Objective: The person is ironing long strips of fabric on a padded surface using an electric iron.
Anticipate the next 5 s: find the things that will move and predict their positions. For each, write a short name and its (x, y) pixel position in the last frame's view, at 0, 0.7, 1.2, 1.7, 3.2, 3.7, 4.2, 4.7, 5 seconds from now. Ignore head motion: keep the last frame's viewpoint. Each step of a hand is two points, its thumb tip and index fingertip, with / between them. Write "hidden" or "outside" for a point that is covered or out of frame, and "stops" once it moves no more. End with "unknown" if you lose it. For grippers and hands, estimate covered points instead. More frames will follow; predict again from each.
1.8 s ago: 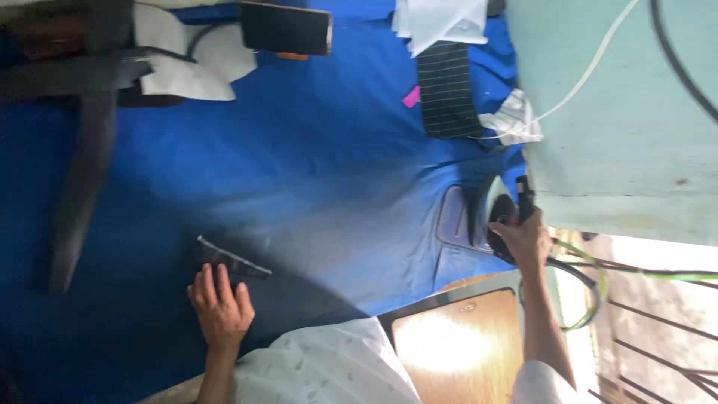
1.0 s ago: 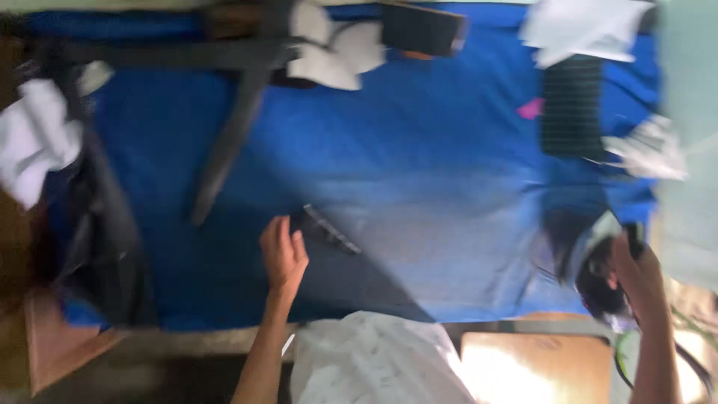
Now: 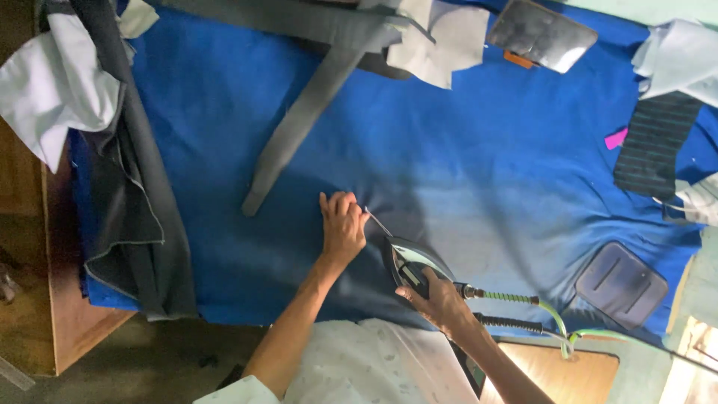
electric steam iron: (417, 273) (382, 230) (371, 220) (372, 222) (374, 240) (341, 211) (345, 228) (364, 251) (393, 267)
wooden block: outside outside outside (268, 92) (282, 244) (277, 255) stops
left hand: (366, 212)/(358, 218) (280, 95)/(287, 92) (347, 16)/outside (272, 110)/(247, 74) (297, 250)/(272, 230) (380, 291)/(382, 271) (407, 290)/(400, 259) (411, 287)/(405, 259) (372, 297)/(371, 284)
right hand: (398, 290)/(419, 287) (361, 239)/(381, 239) (349, 225)/(366, 233) (350, 230)/(370, 239) (347, 254)/(377, 257) (316, 212)/(350, 217) (311, 215)/(345, 224) (326, 233)/(364, 238) (364, 257)/(392, 261)

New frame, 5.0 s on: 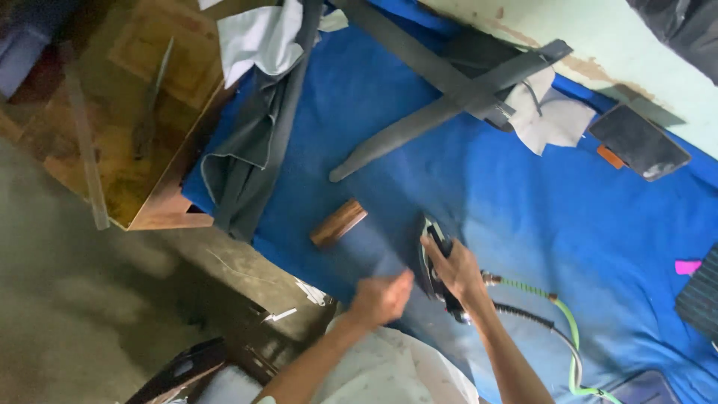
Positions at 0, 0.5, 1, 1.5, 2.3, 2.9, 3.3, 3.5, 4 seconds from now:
electric steam iron: (440, 264) (439, 258) (440, 220) (449, 265) (538, 326) (555, 300) (547, 312) (510, 307) (447, 259)
small dark fabric piece with white lining: (422, 243) (422, 243) (422, 243) (422, 243) (422, 243) (413, 249) (405, 242) (414, 251) (403, 237)
wooden block: (339, 223) (349, 212) (352, 207) (403, 209) (437, 249) (442, 126) stops
left hand: (406, 289)/(410, 276) (367, 214)/(352, 187) (379, 214)/(379, 184) (422, 237)/(448, 218) (438, 283)/(471, 281) (432, 224)/(412, 227) (443, 265)/(448, 263) (444, 264)/(441, 260) (413, 208)/(399, 188)
right hand: (421, 241)/(439, 262) (421, 264)/(440, 279) (420, 217)/(432, 245) (419, 276)/(433, 294) (537, 318)/(525, 347) (555, 287)/(542, 317) (548, 296)/(535, 325) (481, 320)/(502, 334) (421, 273)/(442, 294)

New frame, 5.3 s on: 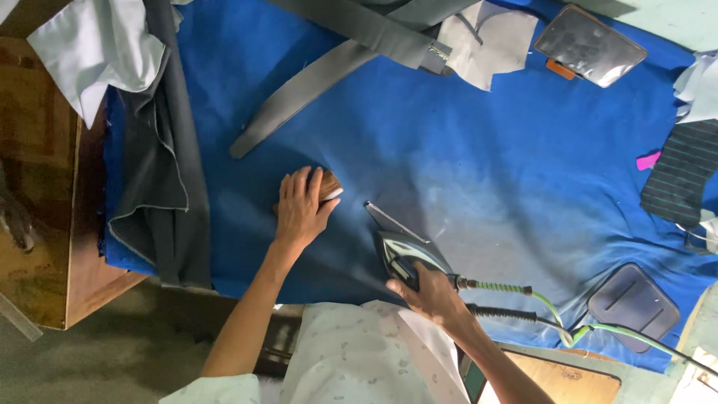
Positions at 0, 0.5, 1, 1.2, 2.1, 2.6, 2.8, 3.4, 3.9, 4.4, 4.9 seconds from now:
electric steam iron: (411, 264) (388, 223) (440, 278) (473, 290) (616, 313) (621, 323) stops
small dark fabric piece with white lining: (395, 227) (395, 227) (395, 227) (395, 227) (413, 240) hidden hidden hidden hidden hidden hidden
wooden block: (312, 193) (311, 197) (359, 210) (377, 225) (356, 156) stops
long thin dark fabric strip: (470, 28) (470, 28) (470, 28) (470, 28) (470, 28) (452, 110) (444, 143) (423, 238) (358, 219) (369, 201) (376, 205)
left hand: (337, 199)/(319, 169) (337, 196)/(320, 169) (379, 230)/(398, 203) (397, 248)/(420, 226) (434, 256)/(428, 252) (479, 71)/(502, 47) (477, 47)/(482, 40) (420, 255)/(412, 259) (329, 192)/(322, 194) (404, 256)/(413, 247) (429, 269)/(445, 252)
right hand: (389, 285)/(415, 286) (358, 221)/(384, 237) (424, 299)/(445, 308) (468, 304)/(480, 312) (638, 302)/(636, 306) unknown

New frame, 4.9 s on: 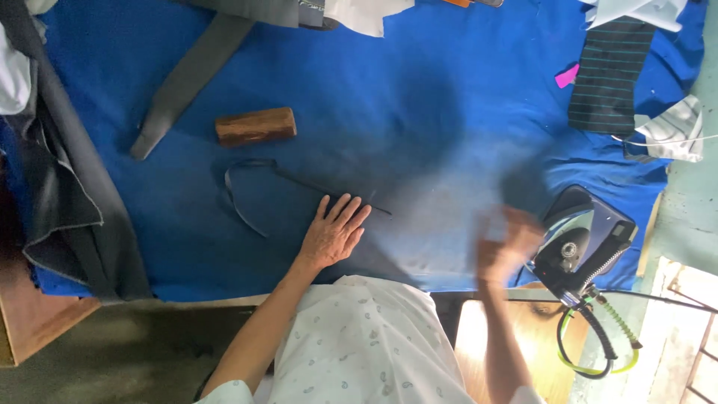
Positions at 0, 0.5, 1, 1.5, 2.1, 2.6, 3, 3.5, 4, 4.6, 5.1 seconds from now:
electric steam iron: (572, 247) (571, 248) (412, 249) (376, 215) (317, 189) (308, 184) (308, 189) (294, 185) (386, 226) (361, 206) (394, 226)
wooden block: (256, 126) (256, 126) (256, 126) (256, 126) (256, 126) (256, 122) (253, 110) (259, 108) (305, 188) (287, 173) (320, 190)
left hand: (362, 230)/(372, 209) (363, 232)/(370, 211) (360, 231)/(371, 210) (279, 190)/(284, 170) (252, 179)/(248, 155) (269, 136)/(263, 94) (269, 122)/(260, 87) (274, 122)/(268, 82) (311, 204)/(318, 172) (301, 186)/(304, 154) (335, 205)/(347, 178)
right hand: (486, 215)/(503, 214) (610, 225)/(587, 245) (395, 257)/(418, 249) (354, 240)/(377, 230) (282, 213)/(313, 205) (272, 207)/(304, 198) (269, 217)/(303, 205) (252, 205)/(292, 198) (362, 239)/(385, 234) (332, 229)/(360, 224) (372, 249)/(395, 243)

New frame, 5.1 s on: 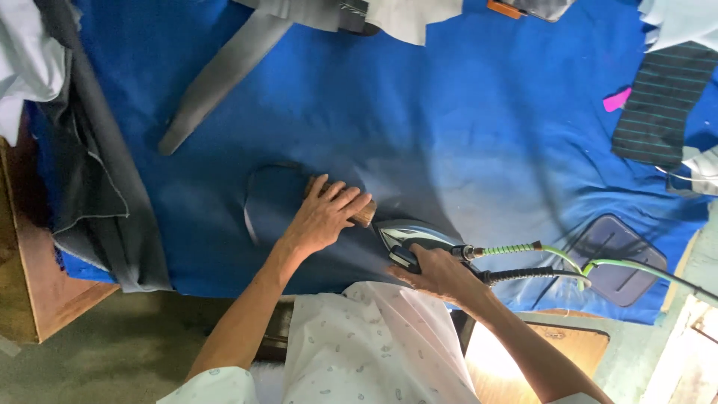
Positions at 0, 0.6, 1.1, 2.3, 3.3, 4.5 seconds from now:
electric steam iron: (415, 247) (533, 285) (578, 288) (582, 289) (582, 289) (428, 278)
wooden block: (342, 202) (381, 221) (372, 172) stops
long thin dark fabric strip: (294, 167) (294, 167) (294, 167) (302, 187) (279, 170) (279, 170)
left hand: (357, 219)/(371, 194) (386, 239)/(409, 221) (383, 214)/(400, 204) (207, 122)/(198, 127) (392, 260)/(400, 240) (363, 243)/(371, 224)
right hand: (392, 272)/(415, 266) (544, 265)/(546, 281) (637, 262)/(607, 277) (397, 242)/(402, 244) (592, 274)/(647, 287) (401, 289)/(423, 282)

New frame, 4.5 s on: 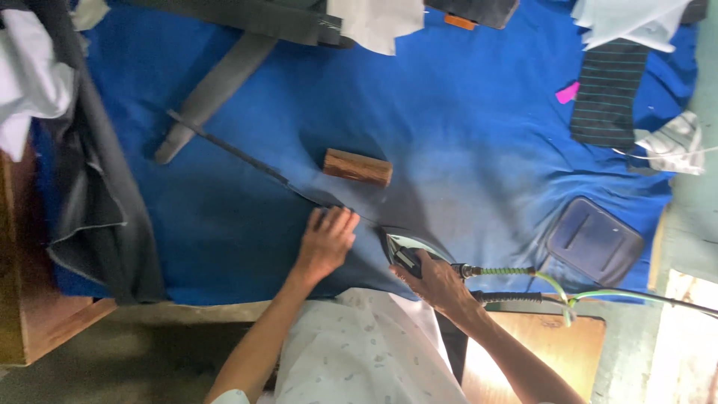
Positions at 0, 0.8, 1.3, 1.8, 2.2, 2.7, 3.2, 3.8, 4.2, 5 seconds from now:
electric steam iron: (417, 258) (354, 222) (311, 202) (309, 199) (332, 205) (323, 207) (308, 203) (294, 204) (297, 208) (397, 239)
wooden block: (358, 167) (358, 167) (358, 167) (358, 167) (362, 165) (234, 165) (210, 233) (206, 236) (208, 236) (297, 200)
left hand: (353, 234)/(360, 215) (281, 204)/(283, 184) (267, 204)/(259, 182) (287, 146)/(290, 129) (363, 184)/(389, 152) (252, 179)/(230, 137) (243, 230)/(218, 205) (240, 230)/(216, 206) (244, 229)/(219, 207) (326, 218)/(329, 188)
right hand: (392, 271)/(414, 266) (337, 250)/(362, 240) (292, 235)/(321, 224) (282, 226)/(312, 217) (284, 224)/(312, 215) (294, 230)/(322, 217) (283, 228)/(314, 218) (273, 222)/(309, 218) (272, 222)/(307, 218) (381, 263)/(404, 257)

